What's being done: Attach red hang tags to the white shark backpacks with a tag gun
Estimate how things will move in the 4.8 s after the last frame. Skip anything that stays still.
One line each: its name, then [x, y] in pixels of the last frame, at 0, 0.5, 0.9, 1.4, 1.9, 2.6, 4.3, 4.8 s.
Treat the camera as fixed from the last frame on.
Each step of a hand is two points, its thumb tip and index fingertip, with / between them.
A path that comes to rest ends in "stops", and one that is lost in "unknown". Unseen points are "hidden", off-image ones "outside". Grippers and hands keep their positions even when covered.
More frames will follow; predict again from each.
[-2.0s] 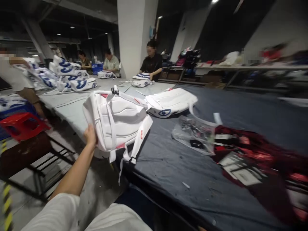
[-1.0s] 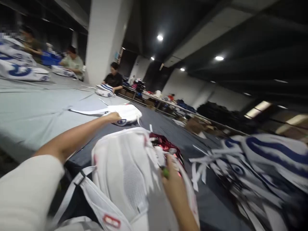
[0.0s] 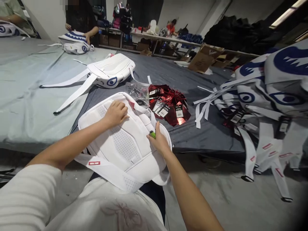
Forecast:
white shark backpack: [126, 141] [137, 143] [136, 138] [136, 133] [140, 133] [139, 129] [137, 128] [137, 135]
green pen-shaped tool: [153, 135] [155, 134] [158, 133] [151, 126] [182, 117] [175, 134] hidden hidden
left hand: [129, 118]/[126, 112] [156, 120]/[150, 118] [155, 122]/[150, 122] [142, 99]/[139, 98] [150, 118]/[152, 111] [152, 128]/[151, 130] [150, 129]/[149, 123] [154, 140]/[144, 133]

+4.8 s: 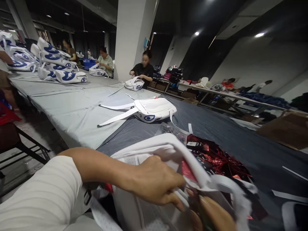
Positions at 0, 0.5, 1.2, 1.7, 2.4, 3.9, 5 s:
white shark backpack: [161, 186] [148, 199] [158, 214] [158, 204] [157, 200] [160, 198] [164, 218]
green pen-shaped tool: hidden [175, 227] [191, 224] [205, 211] [203, 195] [181, 194] [171, 199]
left hand: [182, 209]/[170, 190] [167, 174]/[192, 168] [169, 179]/[188, 174] [170, 177]/[186, 164] [168, 171]/[183, 163] [168, 170]/[183, 163] [156, 174]/[177, 168]

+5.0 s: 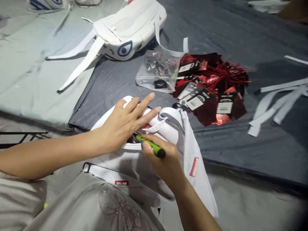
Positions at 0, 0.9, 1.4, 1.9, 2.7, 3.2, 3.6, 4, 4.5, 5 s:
white shark backpack: [144, 164] [144, 157] [147, 159] [147, 161] [149, 158] [137, 157] [136, 153] [136, 151] stops
green pen-shaped tool: [151, 146] [130, 138] [122, 135] [117, 135] [119, 134] [183, 89] [172, 91] [163, 87] [147, 125] [136, 126]
small black tag: hidden hidden hidden hidden hidden hidden hidden [158, 88] [136, 120] [120, 126]
left hand: [135, 125]/[158, 110] [109, 124]/[121, 96] [109, 121]/[121, 96] stops
right hand: [145, 142]/[138, 139] [125, 137]/[123, 131] [117, 132]/[114, 128] [114, 133]/[112, 129] [114, 133]/[112, 128] [172, 87]/[166, 83] [157, 87]/[158, 89] [163, 87]/[161, 88] [137, 118]/[135, 119] [128, 128]/[125, 128]

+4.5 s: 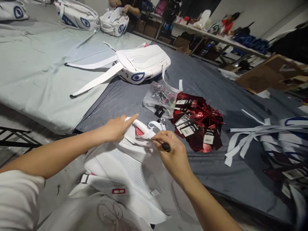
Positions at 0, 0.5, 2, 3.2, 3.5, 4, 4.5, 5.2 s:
white shark backpack: [130, 167] [129, 165] [125, 169] [125, 169] [125, 169] [116, 156] [266, 76] [158, 137]
green pen-shaped tool: [165, 146] [147, 144] [204, 141] [249, 163] [262, 170] outside outside [138, 183]
red hang tag: hidden hidden hidden hidden [233, 160] [225, 196] outside [127, 189]
small black tag: [155, 141] [131, 141] hidden hidden hidden hidden hidden hidden
left hand: [121, 134]/[136, 116] [121, 134]/[135, 116] [126, 133]/[136, 117] [217, 116]/[215, 110] [225, 116]/[222, 99] [157, 150]/[157, 150] [159, 83]/[154, 46] [120, 158]/[126, 150]
right hand: [156, 139]/[153, 139] [139, 145]/[135, 143] [198, 140]/[193, 139] unknown

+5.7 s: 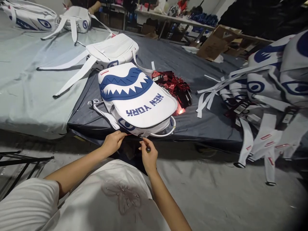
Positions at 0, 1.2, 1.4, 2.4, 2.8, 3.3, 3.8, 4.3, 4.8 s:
green pen-shaped tool: [148, 149] [156, 142] [159, 139] [148, 145] [142, 146] stops
left hand: [122, 137]/[127, 136] [133, 138]/[135, 137] [132, 136]/[134, 136] [137, 143]/[138, 143] [136, 145]/[135, 145] [138, 148]/[136, 148] [136, 145]/[136, 146] stops
right hand: [144, 143]/[143, 138] [146, 136]/[143, 138] [148, 136]/[145, 137] [141, 142]/[139, 145] [139, 145]/[138, 147] [141, 144]/[140, 148] [140, 145]/[139, 147] stops

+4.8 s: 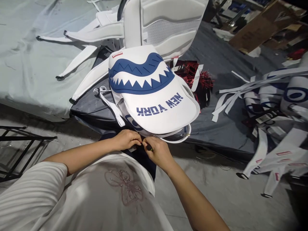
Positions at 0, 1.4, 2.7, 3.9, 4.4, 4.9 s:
green pen-shaped tool: [148, 147] [153, 144] [156, 145] hidden hidden [153, 146]
red hang tag: [133, 149] [134, 146] [139, 145] hidden hidden [142, 142]
left hand: [140, 143]/[140, 144] [139, 140]/[137, 139] [142, 140]/[144, 142] [144, 142]/[144, 141] [145, 140]/[140, 142] [141, 144]/[142, 143]

